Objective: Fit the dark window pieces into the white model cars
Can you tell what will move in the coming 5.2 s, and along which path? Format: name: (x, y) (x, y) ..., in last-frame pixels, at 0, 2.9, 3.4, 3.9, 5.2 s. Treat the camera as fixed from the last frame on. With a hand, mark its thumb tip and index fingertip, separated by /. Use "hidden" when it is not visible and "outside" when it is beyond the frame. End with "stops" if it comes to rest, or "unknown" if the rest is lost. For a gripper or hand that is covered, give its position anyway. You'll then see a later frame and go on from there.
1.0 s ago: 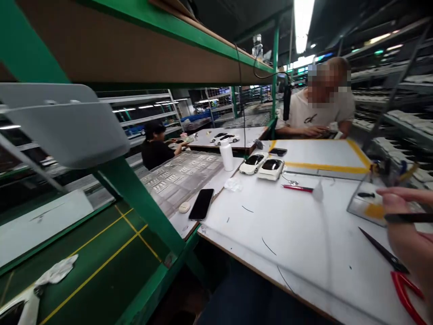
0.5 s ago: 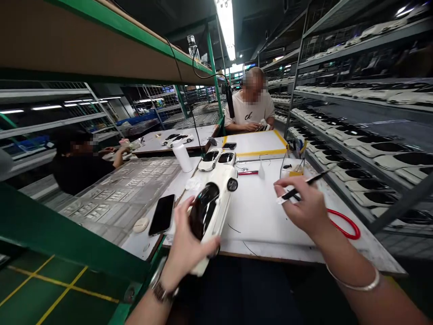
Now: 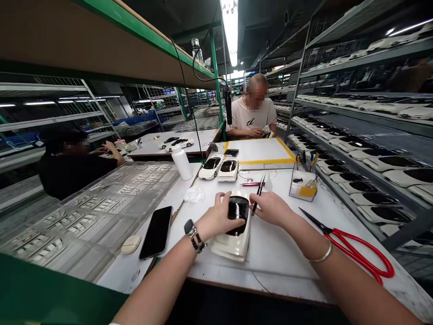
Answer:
white model car with opening doors: (233, 226) (228, 211) stops
black metal tweezers: (258, 195) (212, 179) (214, 179) (215, 183) (215, 185)
left hand: (243, 219)/(230, 192) (215, 171)/(215, 172) (214, 172)/(216, 173) stops
right hand: (255, 205)/(254, 206) (210, 191)/(203, 196) unknown

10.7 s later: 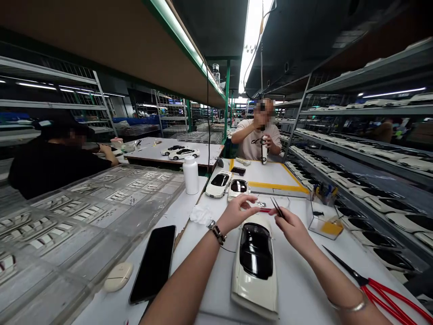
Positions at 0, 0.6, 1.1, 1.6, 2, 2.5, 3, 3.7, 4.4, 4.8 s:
white model car with opening doors: (256, 258) (255, 256) (255, 255) (256, 251) (260, 250) (258, 251) (264, 247) (262, 244) stops
black metal tweezers: (279, 210) (284, 235) (294, 233) (286, 230) (305, 219) (302, 226) (322, 231) (291, 250) (280, 249) (268, 231)
left hand: (259, 212)/(258, 202) (244, 226)/(246, 229) (240, 219)/(241, 214) (224, 226)/(234, 206) (274, 237)/(261, 216) (267, 234)/(257, 220) (261, 245)/(269, 232) (247, 211)/(245, 211) stops
right hand: (274, 216)/(271, 216) (275, 233)/(272, 237) (281, 232)/(278, 227) (286, 242)/(282, 230) (305, 219)/(296, 219) (299, 228)/(296, 226) (325, 223)/(312, 218) (277, 251)/(275, 251) (269, 250)/(273, 250) (261, 235)/(267, 235)

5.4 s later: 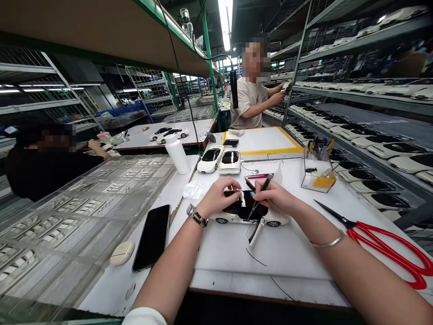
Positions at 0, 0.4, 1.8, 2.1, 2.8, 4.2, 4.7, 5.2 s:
black metal tweezers: (260, 196) (262, 194) (264, 165) (265, 166) (264, 166) (287, 192) stops
left hand: (240, 194)/(240, 192) (242, 214)/(243, 214) (244, 204)/(242, 207) (245, 204)/(243, 207) (245, 205)/(244, 207) (233, 191)/(234, 197) stops
right hand: (252, 198)/(261, 196) (255, 193)/(265, 193) (257, 169)/(261, 171) (259, 168)/(263, 171) (259, 170)/(262, 171) (264, 190)/(274, 196) stops

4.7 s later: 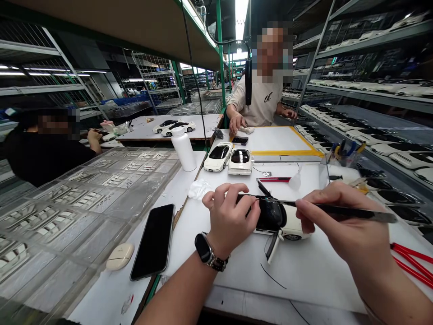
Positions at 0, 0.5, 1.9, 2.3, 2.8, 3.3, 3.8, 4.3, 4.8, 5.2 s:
black metal tweezers: (335, 209) (334, 210) (289, 198) (292, 195) (331, 198) (323, 199) (324, 198) (326, 198) (335, 186) (337, 186)
left hand: (252, 197)/(253, 205) (253, 198)/(254, 206) (254, 199)/(255, 206) (257, 200)/(256, 207) (260, 202)/(260, 208) (259, 201)/(263, 200) (260, 202)/(267, 201) (261, 201)/(265, 201) (256, 227)/(260, 225) (261, 221)/(257, 227)
right hand: (298, 205)/(310, 212) (296, 205)/(310, 213) (284, 193)/(300, 204) (289, 190)/(303, 198) (303, 191)/(321, 195) (299, 189)/(315, 197) (298, 190)/(314, 198) (301, 189)/(316, 196) (319, 178)/(333, 184) (321, 178)/(335, 183)

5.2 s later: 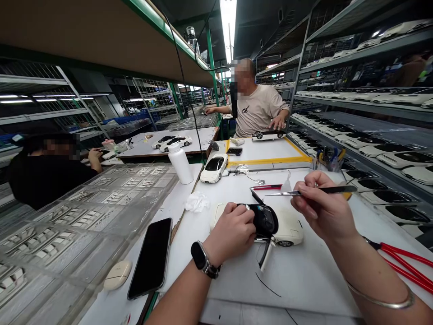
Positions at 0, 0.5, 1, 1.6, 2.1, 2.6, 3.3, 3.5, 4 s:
black metal tweezers: (313, 191) (300, 194) (288, 201) (284, 201) (283, 201) (279, 201) (286, 199) (285, 202) (286, 203)
left hand: (254, 229)/(250, 236) (248, 211)/(247, 215) (249, 210)/(247, 217) (249, 212)/(249, 217) stops
right hand: (298, 185)/(311, 189) (287, 188)/(299, 193) (279, 196)/(291, 200) (277, 196)/(287, 200) (275, 196)/(286, 200) (273, 196)/(283, 200) (280, 195)/(287, 198) (278, 201)/(284, 202) (278, 201)/(285, 201)

